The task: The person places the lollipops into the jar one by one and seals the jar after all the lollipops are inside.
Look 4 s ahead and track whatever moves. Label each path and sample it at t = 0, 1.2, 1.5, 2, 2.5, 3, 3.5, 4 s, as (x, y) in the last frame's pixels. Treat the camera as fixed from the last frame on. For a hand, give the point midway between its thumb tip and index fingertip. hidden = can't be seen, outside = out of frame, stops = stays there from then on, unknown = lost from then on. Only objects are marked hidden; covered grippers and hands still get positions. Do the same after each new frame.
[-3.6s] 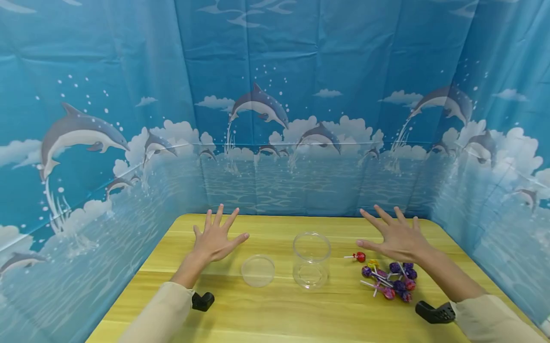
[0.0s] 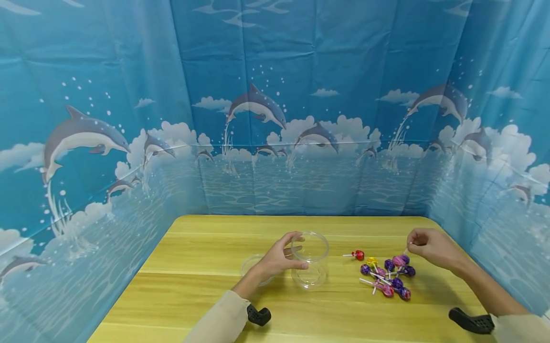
pink lollipop: (401, 259) (345, 232) (330, 230) (308, 242) (301, 248) (312, 262) (312, 269) (312, 269)
right hand: (414, 247) (365, 222) (350, 220) (326, 230) (316, 238) (313, 237) (323, 234) (346, 235)

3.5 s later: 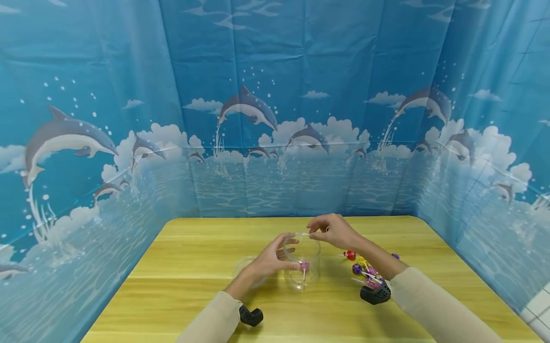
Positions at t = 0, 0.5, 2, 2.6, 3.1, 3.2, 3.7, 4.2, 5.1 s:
purple lollipop: (387, 281) (387, 281) (387, 281) (391, 286) (381, 265) (381, 265) (365, 253) (338, 239) (301, 245)
right hand: (315, 233) (337, 234) (380, 273) (381, 271) (390, 258) (390, 256) (378, 241) (354, 227) (313, 233)

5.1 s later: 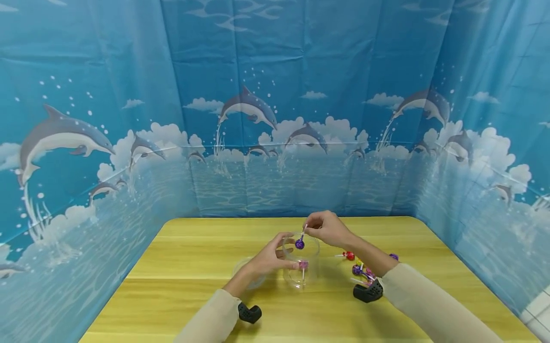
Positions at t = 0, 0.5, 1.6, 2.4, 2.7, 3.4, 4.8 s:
purple lollipop: (300, 243) (292, 250) (296, 269) stops
right hand: (312, 231) (301, 241) (311, 234) (339, 233) (352, 240) (378, 258) (382, 280)

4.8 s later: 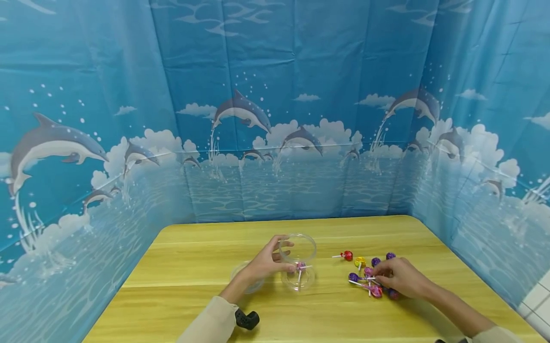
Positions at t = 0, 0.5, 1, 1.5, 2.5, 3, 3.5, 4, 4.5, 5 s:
purple lollipop: (355, 277) (356, 274) (355, 265) (340, 245) (298, 248) (291, 259) (291, 273) (291, 280) stops
right hand: (380, 279) (380, 269) (377, 259) (364, 238) (317, 236) (305, 247) (301, 250) (312, 238) (338, 234) (358, 245)

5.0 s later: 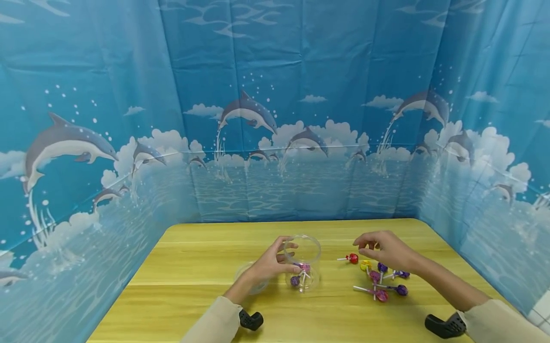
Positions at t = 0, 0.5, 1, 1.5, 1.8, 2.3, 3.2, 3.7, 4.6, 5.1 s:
purple lollipop: (401, 290) (401, 290) (400, 289) (398, 289) (389, 279) (374, 258) (341, 238) (314, 239) (290, 258) (292, 271)
right hand: (363, 247) (381, 272) (386, 286) (387, 275) (390, 266) (387, 250) (357, 230) (329, 230) (300, 249) (297, 251)

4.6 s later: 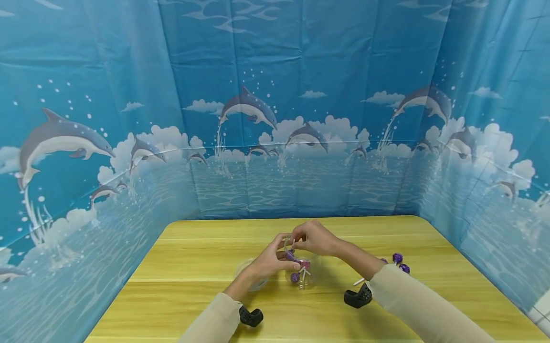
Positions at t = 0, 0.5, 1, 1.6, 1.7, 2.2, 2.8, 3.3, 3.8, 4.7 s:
purple lollipop: (290, 255) (292, 268) stops
pink lollipop: (387, 292) (387, 292) (387, 292) (387, 292) (387, 292) (387, 292) (387, 292) (387, 292) (387, 290) (366, 262)
right hand: (300, 246) (297, 248) (302, 247) (317, 237) (321, 237) (343, 239) (368, 253) (385, 265) (392, 278) (380, 248)

